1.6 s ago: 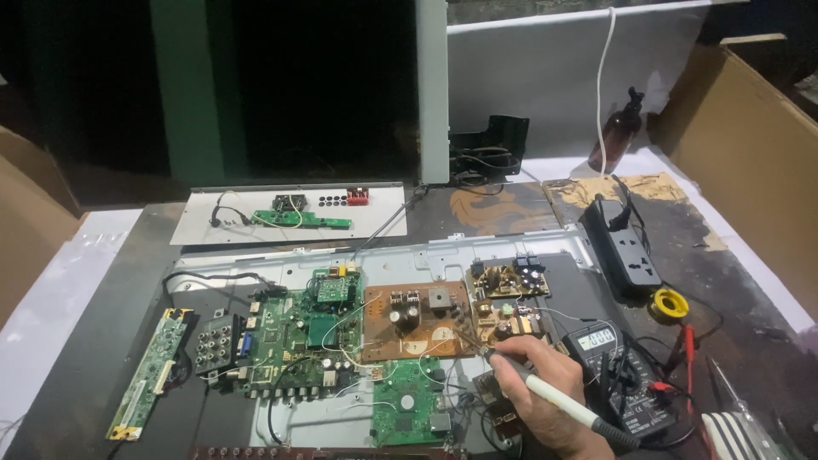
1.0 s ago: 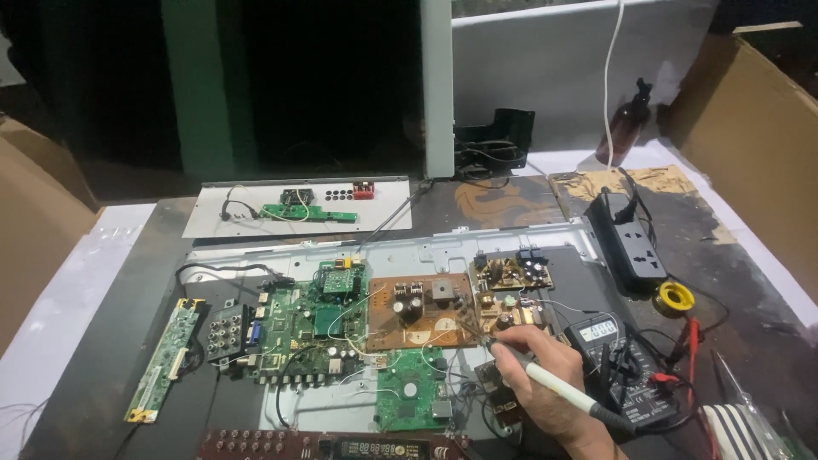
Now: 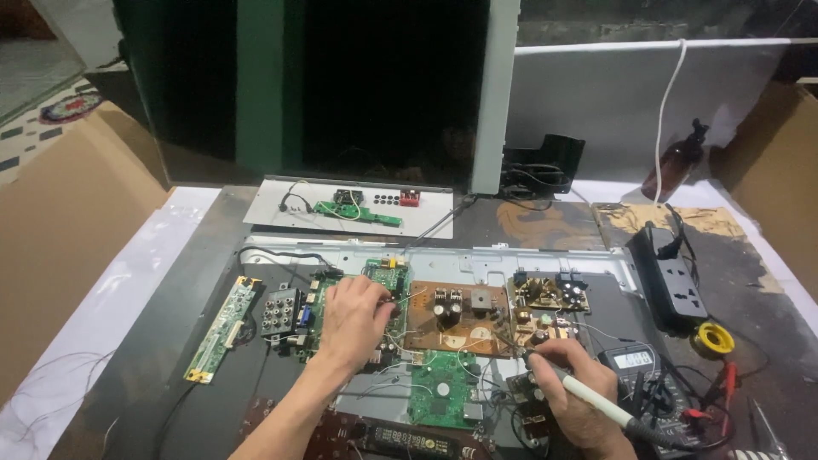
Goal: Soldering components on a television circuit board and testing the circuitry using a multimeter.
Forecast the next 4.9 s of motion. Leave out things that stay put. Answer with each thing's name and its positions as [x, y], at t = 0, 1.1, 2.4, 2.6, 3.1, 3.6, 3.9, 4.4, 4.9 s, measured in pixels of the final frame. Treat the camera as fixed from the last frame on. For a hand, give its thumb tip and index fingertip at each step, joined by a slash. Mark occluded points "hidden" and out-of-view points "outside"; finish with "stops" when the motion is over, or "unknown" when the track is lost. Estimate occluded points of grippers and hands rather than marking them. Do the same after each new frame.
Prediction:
left hand: [393, 306]/[390, 299] [480, 348]/[480, 340] stops

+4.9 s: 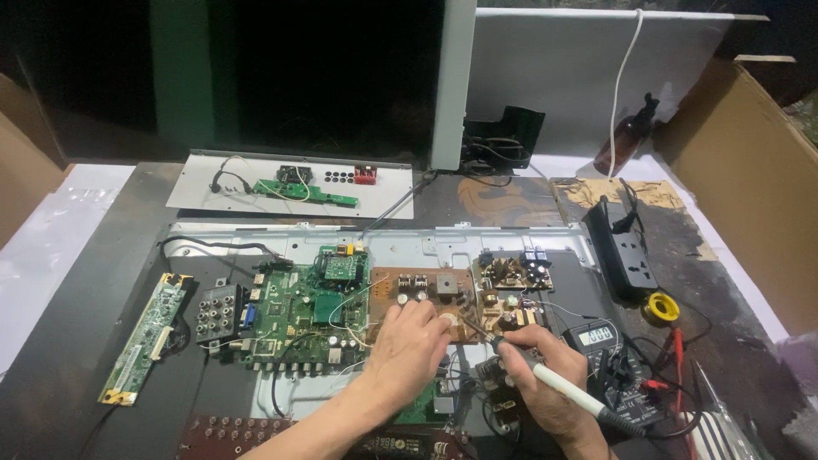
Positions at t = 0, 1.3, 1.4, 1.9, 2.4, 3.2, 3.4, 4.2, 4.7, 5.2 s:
white-handled soldering iron: [556, 382] [552, 374] [556, 370] [568, 369] [562, 371] [557, 374] stops
left hand: [448, 337]/[448, 325] [449, 333]/[446, 332] [449, 333]/[446, 330] [451, 334]/[440, 339] stops

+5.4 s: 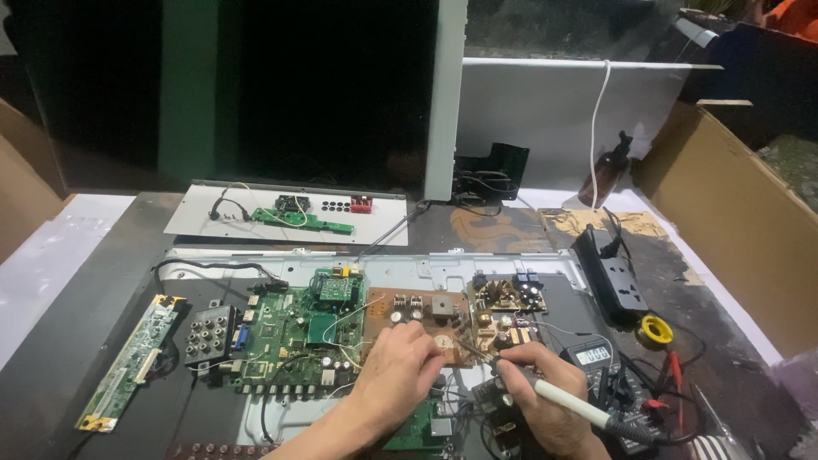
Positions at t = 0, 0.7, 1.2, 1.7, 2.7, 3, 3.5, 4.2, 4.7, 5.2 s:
left hand: [443, 358]/[433, 366] [451, 365]/[450, 357] [449, 352]/[449, 344] [411, 330]/[415, 311] [407, 329]/[412, 321] [405, 328]/[409, 324] [405, 331]/[420, 305] [400, 331]/[419, 312] [404, 333]/[411, 308] [395, 323]/[403, 317]

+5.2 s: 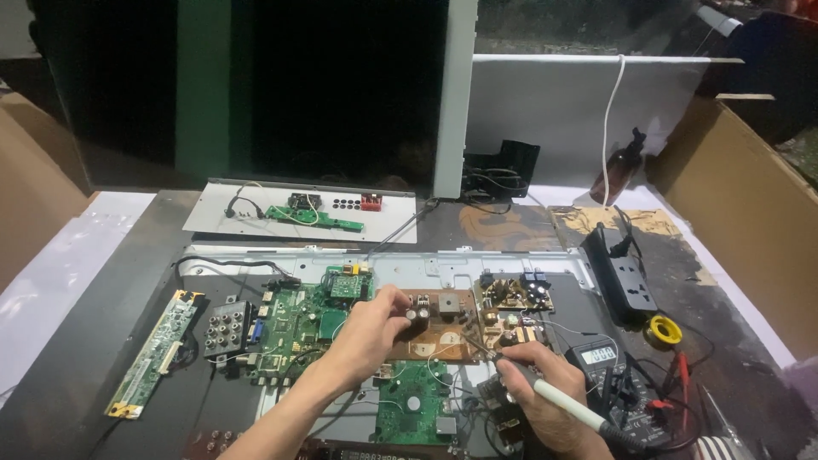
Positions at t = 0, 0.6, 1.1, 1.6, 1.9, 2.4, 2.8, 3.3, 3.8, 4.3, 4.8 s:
left hand: [404, 319]/[412, 313] [406, 321]/[412, 315] [404, 326]/[413, 317] [424, 326]/[424, 310] [441, 352]/[428, 357] [437, 363]/[440, 356] [433, 357]/[438, 351] stops

